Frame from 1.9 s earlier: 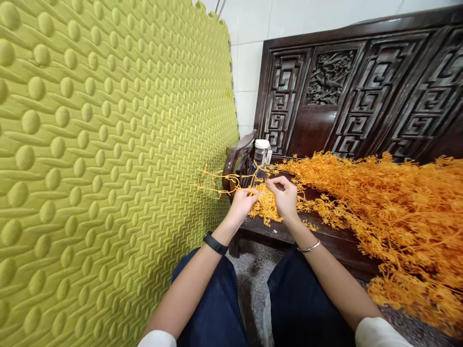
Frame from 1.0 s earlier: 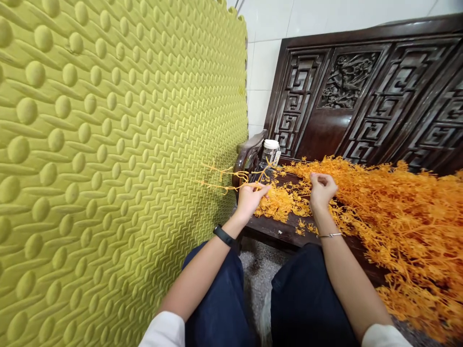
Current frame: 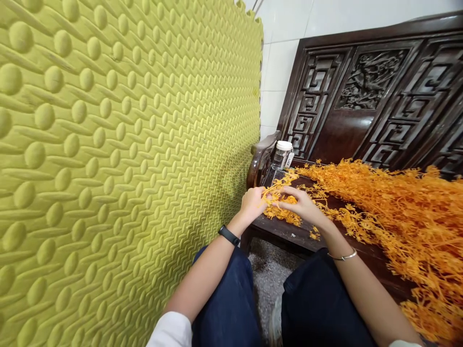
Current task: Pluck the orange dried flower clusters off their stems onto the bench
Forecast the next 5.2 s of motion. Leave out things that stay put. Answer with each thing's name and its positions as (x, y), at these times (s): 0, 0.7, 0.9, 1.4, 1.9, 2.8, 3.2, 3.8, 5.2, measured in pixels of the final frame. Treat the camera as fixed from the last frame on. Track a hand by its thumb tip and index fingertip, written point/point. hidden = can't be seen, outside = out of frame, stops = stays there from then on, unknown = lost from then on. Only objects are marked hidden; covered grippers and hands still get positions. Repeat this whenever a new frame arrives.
thin orange stem with few flowers: (271, 191) (251, 185) (254, 180) (256, 178) (254, 185) (253, 187) (256, 184) (247, 187) (245, 187)
left hand: (271, 197)/(269, 200) (282, 194)/(280, 204) (282, 191)/(278, 201) (284, 188)/(283, 195) (283, 191)/(281, 200) (276, 195)/(270, 198) (282, 192)/(281, 197) (276, 190)/(276, 193) (271, 177)/(269, 181)
right hand: (276, 201)/(275, 196) (282, 190)/(285, 192) (280, 185)/(284, 187) (286, 179)/(288, 181) unknown

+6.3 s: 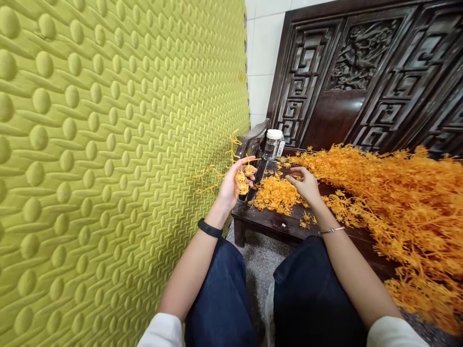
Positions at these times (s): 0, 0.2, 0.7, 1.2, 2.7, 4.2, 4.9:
thin orange stem with few flowers: (231, 174) (237, 174) (236, 177) (235, 176) (240, 176) (244, 175) (245, 180)
left hand: (241, 160)/(255, 159) (253, 165)/(265, 163) (272, 178)/(271, 176) (264, 171)/(262, 178) (265, 167)/(273, 175) (267, 160)/(274, 171) (266, 164)/(272, 171)
right hand: (285, 175)/(290, 172) (277, 174)/(274, 176) (266, 181)/(268, 187) (261, 186)/(264, 197) (288, 170)/(287, 176) (306, 173)/(306, 172) (280, 185)/(270, 196)

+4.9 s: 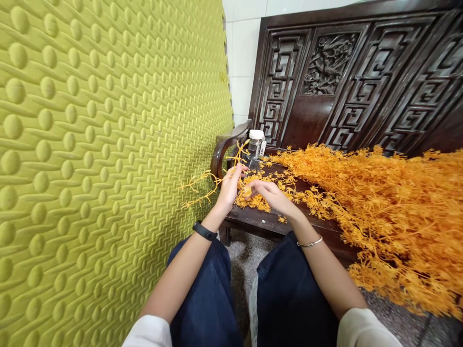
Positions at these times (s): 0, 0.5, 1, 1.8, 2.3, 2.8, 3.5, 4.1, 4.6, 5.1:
thin orange stem with few flowers: (221, 179) (214, 187) (221, 198) (223, 181) (219, 181) (226, 178) (215, 178) (232, 172) (231, 176) (156, 226)
left hand: (240, 163)/(248, 170) (237, 164)/(236, 185) (242, 168)/(243, 186) (246, 165)/(249, 181) (248, 169)/(248, 182) (265, 196)/(258, 197) (241, 171)/(246, 173) (235, 168)/(240, 171) (235, 168)/(241, 173) (177, 210)/(186, 211)
right hand: (252, 183)/(245, 194) (235, 198)/(241, 219) (248, 207)/(257, 226) (343, 205)/(338, 177) (275, 177)/(275, 180) (267, 195)/(257, 182) (272, 176)/(273, 179) (298, 165)/(298, 167) (300, 164)/(298, 166) (276, 172)/(274, 172)

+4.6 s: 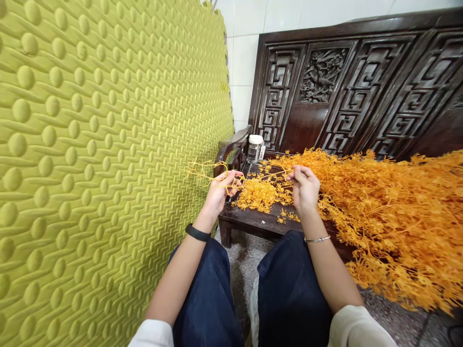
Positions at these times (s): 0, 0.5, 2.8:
thin orange stem with few flowers: (233, 178) (167, 223) hidden
left hand: (237, 171)/(242, 176) (186, 208)/(193, 210) (288, 202)/(282, 203)
right hand: (296, 167)/(295, 170) (274, 175)/(273, 175) (312, 214)/(314, 196)

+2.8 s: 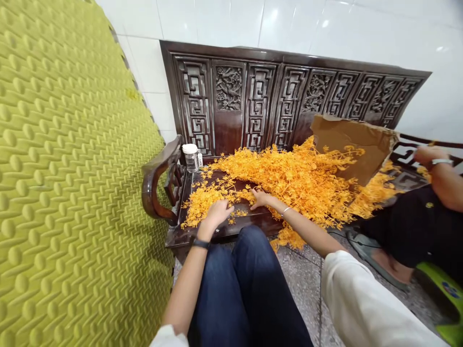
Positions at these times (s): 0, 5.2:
left hand: (232, 208)/(228, 209) (286, 228)/(278, 231)

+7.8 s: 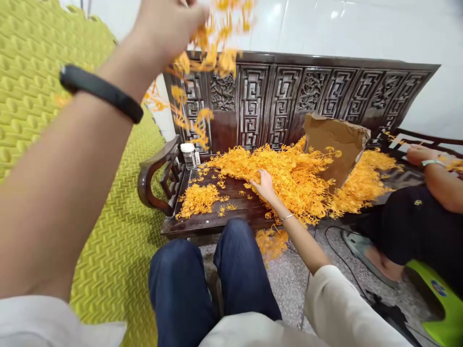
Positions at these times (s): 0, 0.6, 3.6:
orange dried flower sprig: hidden (191, 205) (170, 216)
right hand: (251, 180)/(256, 171) (258, 224)/(256, 220) (202, 269)/(203, 263)

